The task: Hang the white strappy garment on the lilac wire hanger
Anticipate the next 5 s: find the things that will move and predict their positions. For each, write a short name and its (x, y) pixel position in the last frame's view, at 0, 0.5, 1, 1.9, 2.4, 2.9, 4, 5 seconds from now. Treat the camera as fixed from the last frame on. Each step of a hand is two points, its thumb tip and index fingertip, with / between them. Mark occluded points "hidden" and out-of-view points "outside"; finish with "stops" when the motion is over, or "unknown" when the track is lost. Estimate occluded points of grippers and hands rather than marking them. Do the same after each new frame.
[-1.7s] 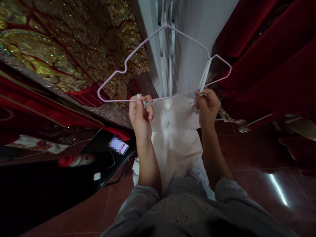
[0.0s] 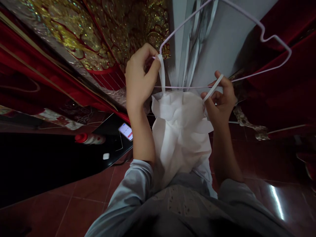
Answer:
lilac wire hanger: (211, 47) (211, 48) (198, 49) (195, 53) (196, 52) (197, 49) (199, 51) (208, 48)
white strappy garment: (181, 132) (185, 132) (184, 127) (185, 130) (183, 132) (188, 133) (189, 128) (183, 129)
left hand: (164, 63)/(163, 63) (150, 74)/(157, 82) (141, 70)/(149, 80) (155, 82)/(158, 91) (137, 79)/(138, 76) (165, 76)/(168, 87) (168, 78)/(171, 89) (153, 71)/(145, 62)
right hand: (201, 96)/(215, 75) (196, 98)/(210, 76) (262, 64)/(274, 52) (192, 97)/(193, 87) (194, 99)/(194, 87) (223, 91)/(229, 84) (299, 71)/outside (215, 86)/(225, 73)

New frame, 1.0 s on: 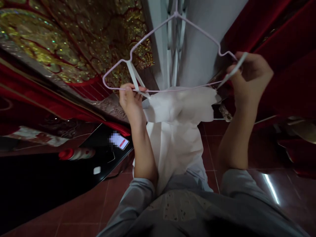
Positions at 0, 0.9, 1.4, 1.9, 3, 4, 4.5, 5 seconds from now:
lilac wire hanger: (176, 58) (174, 61) (174, 60) (173, 59) (174, 60) (184, 57) (183, 57) (180, 56)
white strappy garment: (174, 129) (173, 132) (173, 134) (177, 135) (176, 130) (172, 132) (172, 133) (174, 129)
left hand: (124, 79)/(133, 88) (139, 90)/(144, 98) (122, 88)/(123, 85) (147, 84)/(152, 93) (150, 86)/(156, 95) (137, 80)/(127, 72) (133, 77)/(102, 69) (139, 82)/(136, 85)
right hand: (231, 68)/(239, 58) (177, 101)/(177, 91) (178, 102)/(178, 91) (205, 92)/(209, 86) (259, 73)/(275, 57) (195, 89)/(202, 77) (190, 94)/(199, 80) (212, 71)/(211, 65)

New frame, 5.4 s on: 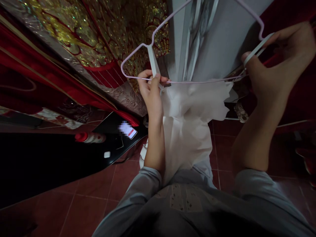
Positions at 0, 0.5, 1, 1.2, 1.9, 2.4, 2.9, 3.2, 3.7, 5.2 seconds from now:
white strappy garment: (187, 124) (189, 124) (184, 126) (184, 124) (187, 126) (188, 127) (188, 125) (187, 125) (185, 130) (185, 131)
left hand: (156, 71)/(151, 74) (161, 69)/(155, 76) (163, 81)/(168, 87) (112, 60)/(126, 47) (156, 76)/(163, 81) (153, 71)/(159, 80) (155, 71)/(158, 80) (155, 70)/(158, 80) (140, 84)/(145, 83) (153, 62)/(153, 47)
right hand: (242, 64)/(256, 52) (251, 73)/(246, 67) (201, 97)/(210, 83) (199, 99)/(209, 83) (238, 87)/(249, 77) (233, 77)/(235, 84) (255, 51)/(279, 16) (299, 60)/outside (215, 82)/(235, 63) (203, 95)/(223, 71)

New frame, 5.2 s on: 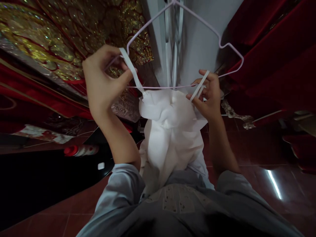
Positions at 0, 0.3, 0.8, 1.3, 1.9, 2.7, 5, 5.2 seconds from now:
lilac wire hanger: (175, 51) (173, 52) (167, 51) (177, 51) (180, 52) (178, 50) (183, 50) (182, 50)
white strappy garment: (172, 133) (173, 132) (175, 130) (178, 129) (175, 132) (173, 131) stops
left hand: (133, 71)/(130, 58) (113, 70)/(112, 74) (133, 74)/(138, 83) (138, 76)/(144, 88) (150, 89)/(150, 98) (133, 78)/(144, 88) unknown
right hand: (185, 97)/(199, 74) (185, 97)/(199, 74) (223, 81)/(238, 70) (230, 49)/(236, 41) (180, 93)/(184, 87) (205, 87)/(201, 79) (197, 84)/(202, 70) (195, 85)/(202, 70)

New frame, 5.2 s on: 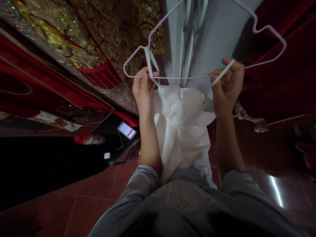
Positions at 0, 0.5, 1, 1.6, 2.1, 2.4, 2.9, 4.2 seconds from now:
lilac wire hanger: (202, 40) (197, 41) (204, 40) (199, 41) (203, 42) (201, 41) (198, 42) (189, 42)
white strappy garment: (181, 128) (184, 122) (184, 125) (182, 125) (181, 126) (180, 127) (180, 128) (187, 123)
left hand: (142, 68)/(143, 70) (138, 66)/(143, 73) (143, 69)/(146, 76) (120, 56)/(131, 51) (139, 68)/(122, 59) (142, 81)/(132, 84) (115, 83)/(120, 78) (149, 71)/(153, 81)
right hand: (211, 80)/(221, 64) (257, 49)/(266, 39) (220, 65)/(228, 42) (191, 95)/(192, 82) (193, 96)/(194, 81) (192, 96)/(193, 81) (192, 96)/(192, 81) (232, 47)/(241, 20)

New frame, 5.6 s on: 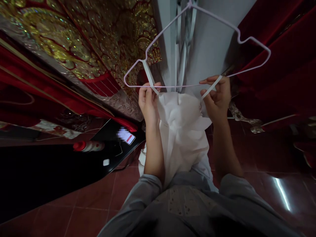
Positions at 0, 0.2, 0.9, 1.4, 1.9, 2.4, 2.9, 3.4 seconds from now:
lilac wire hanger: (194, 51) (192, 50) (192, 52) (195, 50) (192, 52) (188, 54) (181, 50) (180, 52)
left hand: (147, 83)/(147, 86) (142, 80)/(148, 86) (142, 80)/(146, 88) (151, 85)/(153, 88) (156, 91)/(159, 96) (101, 81)/(111, 74) (152, 78)/(156, 87) (150, 79)/(154, 87)
right hand: (201, 93)/(206, 83) (227, 84)/(237, 74) (224, 68)/(243, 34) (192, 103)/(191, 91) (193, 89)/(194, 87) (191, 92)/(192, 86) (212, 88)/(211, 89) (245, 57)/(268, 31)

